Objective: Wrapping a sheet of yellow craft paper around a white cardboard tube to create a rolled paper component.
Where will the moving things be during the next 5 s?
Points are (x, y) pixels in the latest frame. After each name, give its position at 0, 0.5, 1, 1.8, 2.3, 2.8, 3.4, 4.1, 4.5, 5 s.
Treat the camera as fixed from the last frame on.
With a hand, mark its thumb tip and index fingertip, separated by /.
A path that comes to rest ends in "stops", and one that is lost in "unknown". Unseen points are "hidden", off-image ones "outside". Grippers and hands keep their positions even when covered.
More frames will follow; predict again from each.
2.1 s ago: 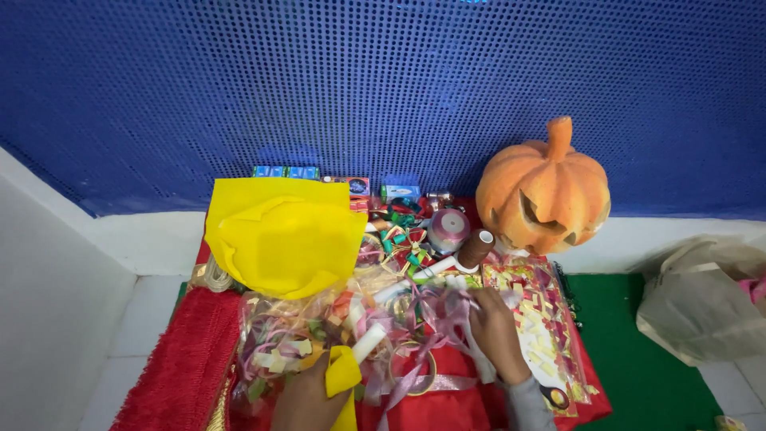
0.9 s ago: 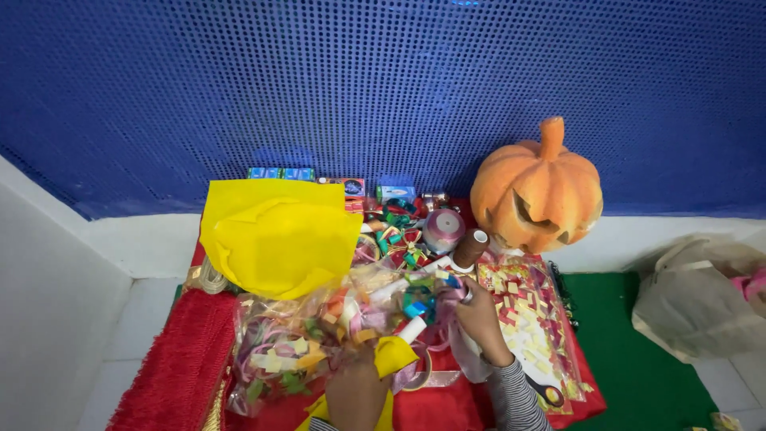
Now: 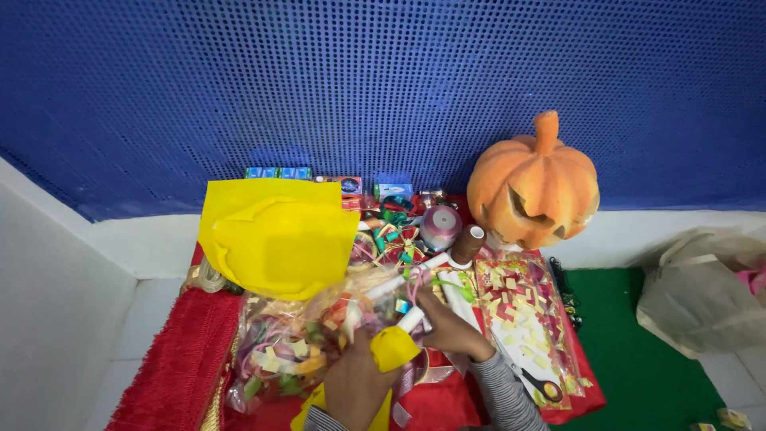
yellow craft sheet with ragged edge: (390, 359) (372, 359) (395, 373) (365, 384) (384, 373) (371, 403) (388, 417) (364, 397) (358, 394) (350, 405)
white cardboard tube: (407, 323) (384, 324) (415, 346) (371, 327) (398, 336) (354, 330) (358, 376) (295, 332) (273, 311) (273, 335)
clear plastic bag of ribbons: (305, 341) (304, 343) (307, 340) (305, 341) (307, 341) (302, 342) (286, 359) (350, 321) (344, 333) (347, 331)
tangle of pink, blue and green ribbons: (413, 305) (410, 319) (445, 308) (441, 320) (443, 321) (429, 321) (312, 336) (395, 345) (380, 339) (393, 341)
left hand: (402, 369)/(371, 338) (373, 367)/(353, 336) (402, 389)/(379, 350) (371, 364)/(347, 346) (386, 382)/(364, 355) (368, 366)/(346, 353) (386, 365)/(376, 372) (335, 335)/(324, 337) (312, 318)/(309, 316) (319, 338)/(312, 335)
right hand: (417, 341)/(405, 286) (422, 320)/(409, 309) (447, 291)/(440, 278) (435, 305)/(429, 292) (422, 316)/(417, 305) (409, 329)/(406, 319) (302, 339)/(300, 336) (360, 328)/(362, 328) (386, 304)/(347, 299) (389, 391)/(445, 317)

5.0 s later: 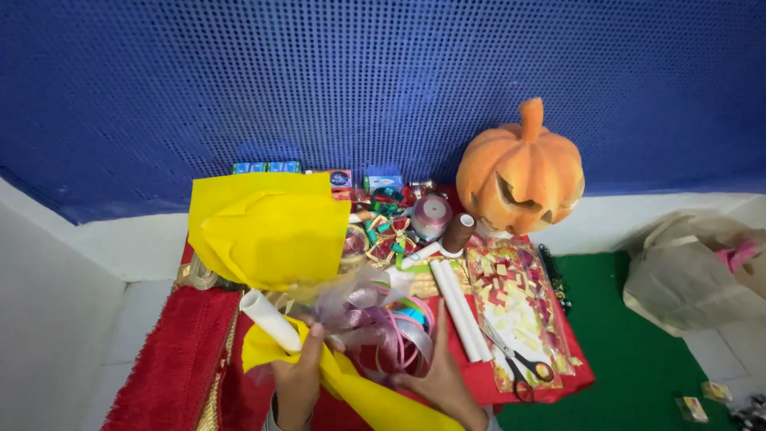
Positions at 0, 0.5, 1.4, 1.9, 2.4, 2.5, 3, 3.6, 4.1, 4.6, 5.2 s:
yellow craft sheet with ragged edge: (353, 389) (364, 403) (341, 399) (334, 405) (328, 409) (326, 410) (350, 389) (331, 382) (289, 402) (312, 393) (337, 413)
white cardboard tube: (274, 324) (325, 357) (241, 381) (262, 387) (279, 392) (283, 393) (313, 362) (273, 354) (285, 366) (299, 380) (350, 399)
clear plastic bag of ribbons: (347, 317) (329, 332) (297, 330) (297, 339) (298, 347) (298, 348) (278, 357) (310, 312) (283, 324) (322, 330) (294, 382)
tangle of pink, blue and green ribbons: (393, 326) (407, 326) (321, 315) (346, 321) (343, 333) (355, 330) (370, 344) (338, 300) (323, 305) (365, 316) (349, 372)
thin tape roll: (399, 357) (399, 357) (399, 357) (399, 357) (399, 357) (399, 357) (399, 357) (399, 357) (391, 359) (400, 329) (410, 328)
left hand: (319, 326)/(313, 323) (358, 355)/(350, 353) (295, 365)/(292, 362) unknown
right hand: (391, 374)/(442, 300) (424, 333)/(413, 311) (335, 322)/(294, 284) (382, 335)/(376, 327) (400, 312)/(399, 312) (395, 322)/(394, 326) (326, 318)/(338, 324) (365, 265)/(304, 253) (400, 342)/(395, 321) (396, 327)/(395, 312) (337, 367)/(317, 364)

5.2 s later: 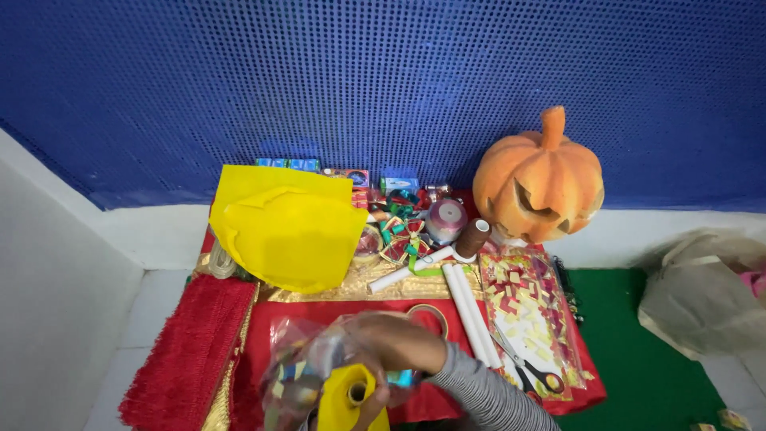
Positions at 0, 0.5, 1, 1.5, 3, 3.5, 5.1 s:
yellow craft sheet with ragged edge: (345, 405) (329, 402) (338, 390) (312, 385) (344, 375) stops
white cardboard tube: (358, 393) (300, 385) (301, 372) (264, 373) (310, 356) stops
clear plastic bag of ribbons: (305, 371) (299, 336) (302, 326) (292, 317) (299, 324) (303, 325) (310, 321)
tangle of pink, blue and green ribbons: (359, 365) (347, 347) (331, 314) (315, 296) (335, 305) stops
coil of shiny teal ribbon: (402, 200) (402, 200) (402, 200) (398, 195) (358, 301) (371, 310) (367, 305)
light green ribbon strip: (423, 268) (423, 268) (423, 268) (423, 268) (423, 268) hidden (370, 306)
left hand: (383, 388)/(378, 376) (323, 362)/(317, 366) (322, 351)/(314, 352) (285, 353)/(276, 348) (331, 337)/(326, 337) (332, 336)/(328, 337) (331, 330)/(326, 331)
right hand: (348, 359)/(328, 355) (330, 337)/(337, 337) (342, 332)/(344, 321) (401, 198)/(399, 180) (372, 322)/(359, 319) (385, 292)/(368, 283) (405, 282)/(400, 279)

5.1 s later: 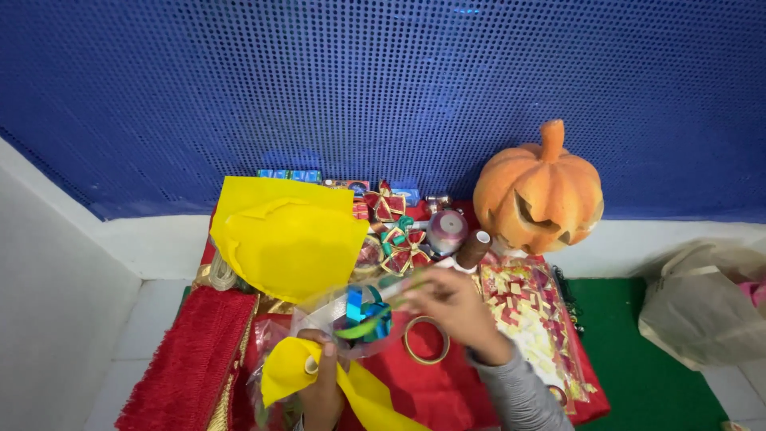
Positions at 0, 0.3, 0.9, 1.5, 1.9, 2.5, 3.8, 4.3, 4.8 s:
yellow craft sheet with ragged edge: (349, 385) (339, 407) (348, 384) (386, 346) (321, 362) (391, 344) (362, 342) stops
white cardboard tube: (311, 365) (342, 403) (345, 373) (325, 322) (332, 353) (399, 352) hidden hidden hidden
clear plastic bag of ribbons: (311, 333) (296, 369) (291, 369) (282, 354) (300, 330) (289, 343) stops
tangle of pink, blue and green ribbons: (341, 317) (325, 347) (332, 336) (339, 295) (339, 310) (300, 326) stops
coil of shiny teal ribbon: (369, 316) (367, 322) (364, 332) (359, 297) (366, 298) (363, 297) hidden hidden hidden
light green ribbon strip: (373, 318) (377, 328) (385, 344) hidden hidden hidden hidden hidden hidden
small green ornament: (390, 257) (390, 257) (390, 257) (390, 257) (390, 257) (390, 257) (379, 240) (414, 204) (416, 205)
left hand: (333, 341)/(327, 343) (319, 375)/(314, 362) (367, 358)/(362, 349) (344, 304)/(340, 302) (362, 347)/(365, 341) (425, 360)/(428, 354) (367, 284)/(363, 276) stops
right hand: (407, 294)/(402, 290) (342, 362)/(331, 343) (406, 341)/(357, 340) (410, 284)/(412, 277) (413, 273)/(412, 277) (382, 257)/(391, 248) (382, 248)/(378, 239) (410, 212)/(412, 202) (391, 236)/(399, 229)

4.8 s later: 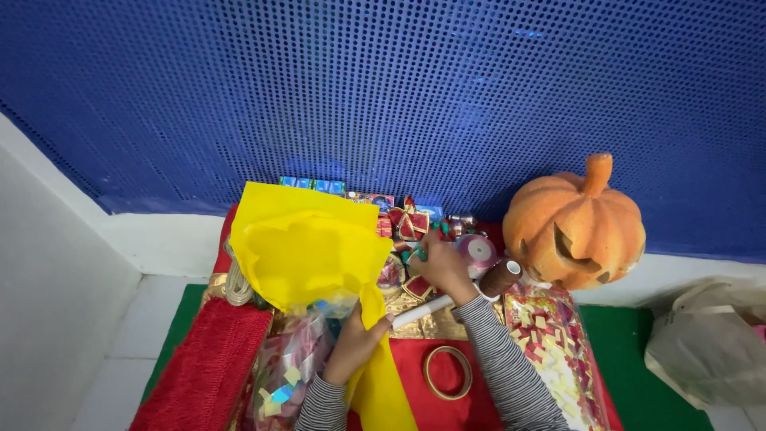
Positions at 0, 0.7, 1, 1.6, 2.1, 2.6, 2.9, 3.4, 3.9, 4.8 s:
yellow craft sheet with ragged edge: (378, 374) (376, 373) (374, 374) (376, 374) (376, 372) (377, 373) (377, 372) (375, 374) (432, 385) (405, 356)
small green ornament: (420, 253) (430, 241) stops
left hand: (390, 313)/(383, 297) (390, 312)/(379, 295) (388, 313)/(380, 298) (389, 314)/(384, 301) (391, 314)/(382, 297) (390, 315)/(385, 304) (390, 315)/(384, 303) (392, 316)/(386, 305) (457, 335)/(458, 312) (395, 283)/(371, 284)
right hand: (414, 260)/(423, 253) (429, 221)/(445, 210) (384, 263)/(383, 255) (419, 243)/(425, 244) (470, 268)/(487, 250) (482, 266)/(482, 250) (483, 265)/(482, 251) (479, 277)/(482, 259) (469, 301)/(465, 302) (442, 324)/(433, 321)

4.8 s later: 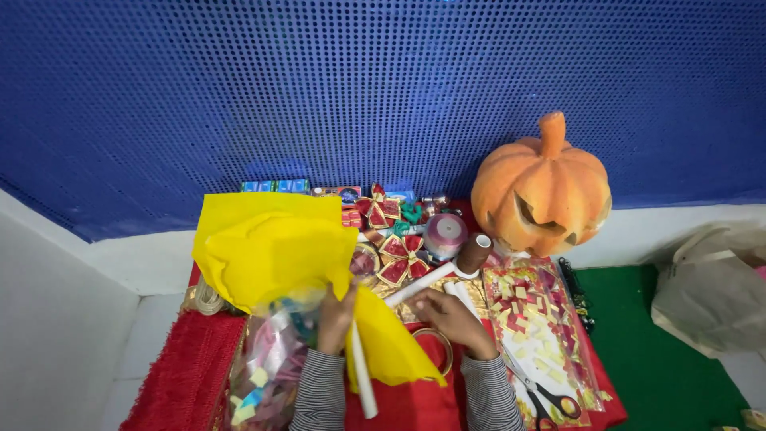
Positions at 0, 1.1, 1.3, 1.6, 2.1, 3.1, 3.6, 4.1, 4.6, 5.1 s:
yellow craft sheet with ragged edge: (383, 341) (374, 327) (374, 324) (362, 307) (374, 299) (383, 316) (418, 310) (435, 327) (422, 323) (422, 334)
white cardboard tube: (361, 371) (344, 353) (345, 353) (350, 350) (363, 350) (409, 312) (466, 264) (497, 256) (485, 268) (488, 272)
thin tape roll: (430, 353) (430, 310) (429, 310) (430, 310) (430, 310) (430, 310) hidden hidden hidden hidden
left hand: (362, 271)/(344, 275) (332, 257)/(314, 266) (329, 267)/(321, 262) (327, 272)/(327, 271) (341, 278)/(352, 268) (390, 298)/(373, 267) (380, 298)/(378, 283) (373, 304)/(379, 281) (363, 288)/(373, 280) (370, 300)/(378, 289)
right hand: (414, 305)/(406, 303) (430, 296)/(436, 291) (424, 289)/(421, 281) (368, 329)/(372, 335) (362, 331)/(375, 332) (386, 305)/(394, 284) (451, 281)/(449, 271) (476, 277)/(471, 271) (482, 269)/(473, 262) (503, 264)/(477, 260)

